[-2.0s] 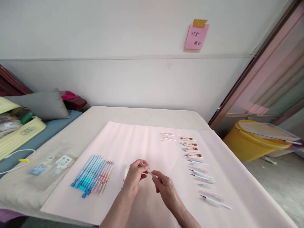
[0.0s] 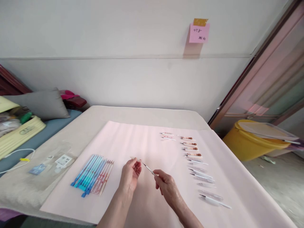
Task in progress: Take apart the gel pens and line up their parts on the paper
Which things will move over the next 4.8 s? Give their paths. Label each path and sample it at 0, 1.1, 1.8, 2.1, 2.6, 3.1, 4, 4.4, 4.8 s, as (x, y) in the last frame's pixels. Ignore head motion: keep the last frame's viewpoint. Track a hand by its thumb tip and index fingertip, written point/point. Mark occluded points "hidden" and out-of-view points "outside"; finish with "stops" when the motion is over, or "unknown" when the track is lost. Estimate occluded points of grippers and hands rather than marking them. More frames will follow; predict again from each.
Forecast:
white gel pen: (152, 172) (154, 170) (155, 171) (155, 172) (149, 166) (160, 180) (155, 174) (159, 168) (168, 148)
translucent pink pen cap: (136, 159) (138, 161) (150, 168) (151, 169) (147, 168) (157, 178) (154, 172) (158, 165) (168, 146)
left hand: (137, 158)/(137, 159) (139, 159)/(137, 160) (153, 170)/(152, 169) (156, 172)/(156, 172) (146, 163)/(146, 166) (161, 176)/(162, 178) (154, 168)/(153, 172) (153, 168)/(152, 171) (150, 166)/(150, 169)
right hand: (156, 175)/(152, 174) (159, 175)/(154, 172) (159, 173)/(155, 173) (158, 172)/(153, 175) (163, 172)/(161, 174) (161, 177)/(156, 175) (157, 172)/(156, 170) (162, 169)/(161, 166) (171, 147)/(170, 145)

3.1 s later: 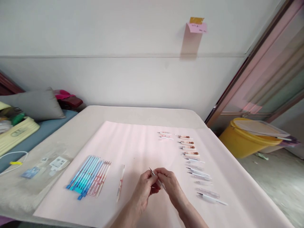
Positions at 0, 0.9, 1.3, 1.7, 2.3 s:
white gel pen: (158, 179) (152, 174) (156, 168) (166, 147) (165, 144)
translucent pink pen cap: (155, 178) (152, 172) (155, 165) (166, 145) (165, 142)
left hand: (158, 176)/(159, 178) (151, 168)/(151, 172) (150, 168)/(150, 171) (147, 166)/(148, 168) (146, 165)/(147, 167)
right hand: (159, 176)/(154, 174) (155, 172)/(153, 169) (160, 168)/(159, 165) (168, 147)/(167, 144) (168, 143)/(167, 141)

